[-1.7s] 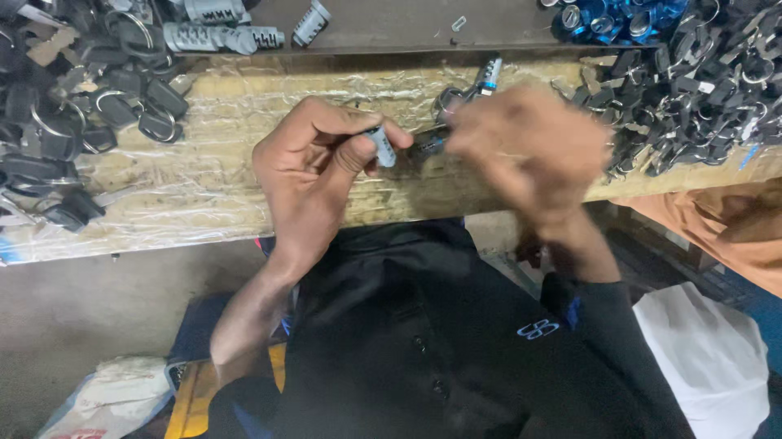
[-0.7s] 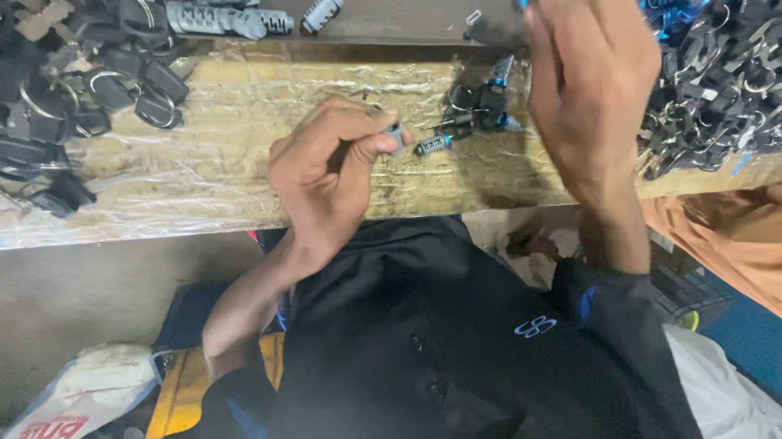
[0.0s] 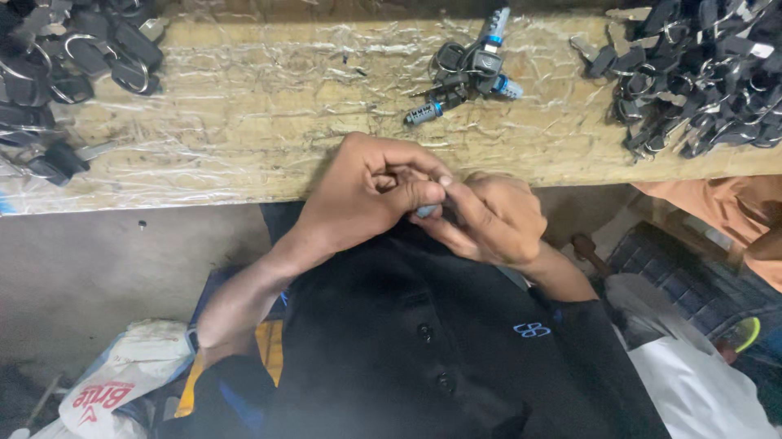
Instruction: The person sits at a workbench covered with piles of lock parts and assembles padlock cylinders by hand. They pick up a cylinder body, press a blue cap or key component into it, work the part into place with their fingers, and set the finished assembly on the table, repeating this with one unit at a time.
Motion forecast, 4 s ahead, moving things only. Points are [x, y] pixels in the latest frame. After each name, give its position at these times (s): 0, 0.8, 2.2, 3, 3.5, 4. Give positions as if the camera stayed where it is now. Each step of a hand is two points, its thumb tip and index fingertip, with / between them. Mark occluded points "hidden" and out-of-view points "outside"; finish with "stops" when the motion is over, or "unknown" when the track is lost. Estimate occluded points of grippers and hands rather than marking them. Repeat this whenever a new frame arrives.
bunch of black keys with lock cylinders: [467, 73] [470, 117] [471, 82] [440, 78] stops
grey lock cylinder: [426, 207] [366, 122] [417, 75] [384, 66] stops
blue cylinder cap: [456, 25] [379, 122] [424, 71] [399, 67] stops
left hand: [435, 199]/[444, 191] [387, 130]/[394, 106] [411, 101]/[456, 41] [436, 131]/[444, 110] [360, 73]/[366, 53] [328, 76]/[341, 82]
right hand: [434, 210]/[449, 185] [548, 114]/[533, 108] outside [447, 110]/[445, 97] unknown

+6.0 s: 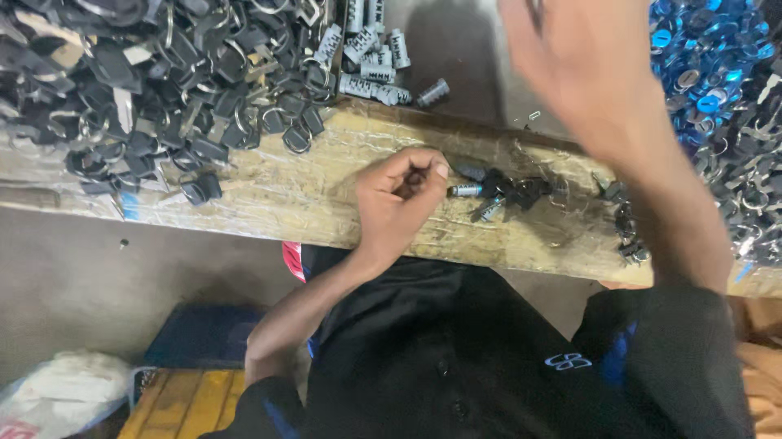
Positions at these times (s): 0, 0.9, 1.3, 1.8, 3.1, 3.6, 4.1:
grey lock cylinder: [431, 94] [431, 94] [431, 94] [505, 57] [489, 219] [481, 215] [427, 178]
left hand: [445, 168]/[446, 168] [460, 205]/[468, 198] [454, 199]/[464, 195] [435, 177]/[439, 182] [473, 218]/[464, 221] [478, 221]/[474, 210] [426, 180]/[420, 170]
right hand: [510, 8]/[533, 10] [474, 212]/[490, 211] [464, 201]/[470, 190] [527, 91]/[494, 50] [480, 223]/[502, 213] [462, 246]/[492, 228] [626, 95]/[630, 88]

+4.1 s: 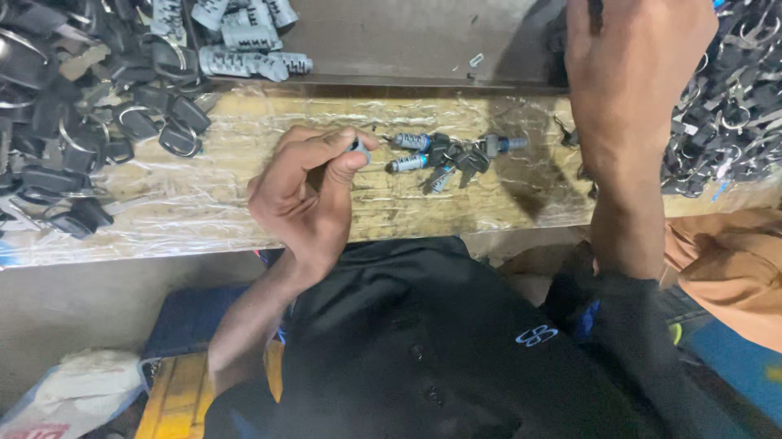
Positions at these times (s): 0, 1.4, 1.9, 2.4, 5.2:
grey lock cylinder: [360, 149] [414, 185] [434, 262] [417, 216] hidden
blue cylinder cap: hidden hidden [438, 251] [418, 210] hidden
left hand: [361, 149]/[351, 140] [409, 185]/[403, 178] [448, 251]/[435, 234] [418, 201]/[423, 187] [382, 152]/[374, 140]

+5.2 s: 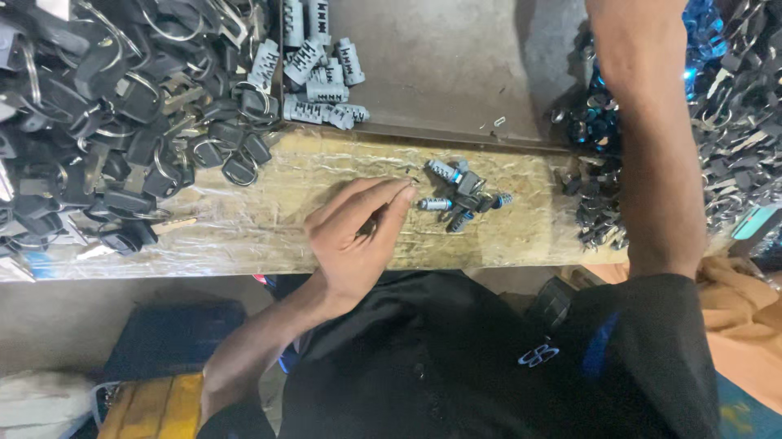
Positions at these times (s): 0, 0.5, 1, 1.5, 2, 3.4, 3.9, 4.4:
left hand: [407, 191]/[401, 180] [391, 191]/[394, 189] [405, 186]/[407, 189] [465, 230]/[466, 226] [451, 215]/[447, 214] [389, 167]/[387, 174] [394, 169]/[395, 176] [437, 212]/[447, 208]

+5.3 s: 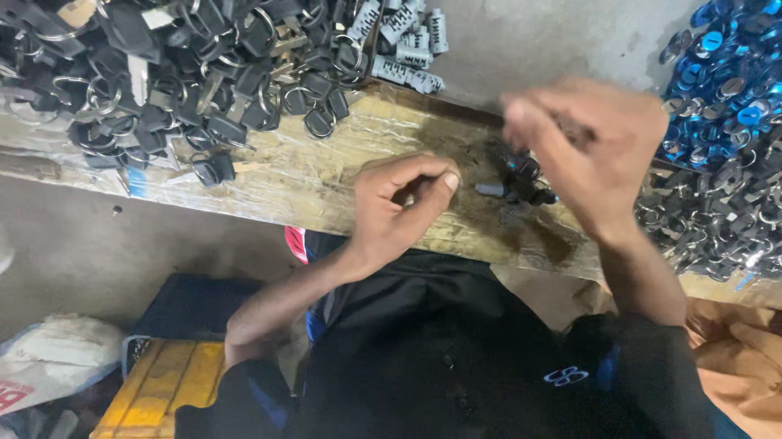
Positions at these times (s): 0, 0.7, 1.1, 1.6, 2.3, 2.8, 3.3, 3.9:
grey lock cylinder: hidden [530, 191] [516, 216] [509, 223] [497, 228] [441, 187] [452, 177] [477, 280]
left hand: [451, 176]/[454, 177] [484, 197]/[491, 213] [503, 206]/[504, 222] [502, 213]/[490, 221] [509, 242]/[503, 219] [438, 182]/[435, 172] [449, 181]/[446, 172] [494, 270]/[483, 261]
right hand: [498, 116]/[496, 114] [531, 185]/[545, 164] [522, 222]/[525, 207] [516, 218]/[510, 205] [500, 231]/[502, 207] [626, 133]/[635, 118] [606, 110]/[618, 89] [494, 269]/[505, 258]

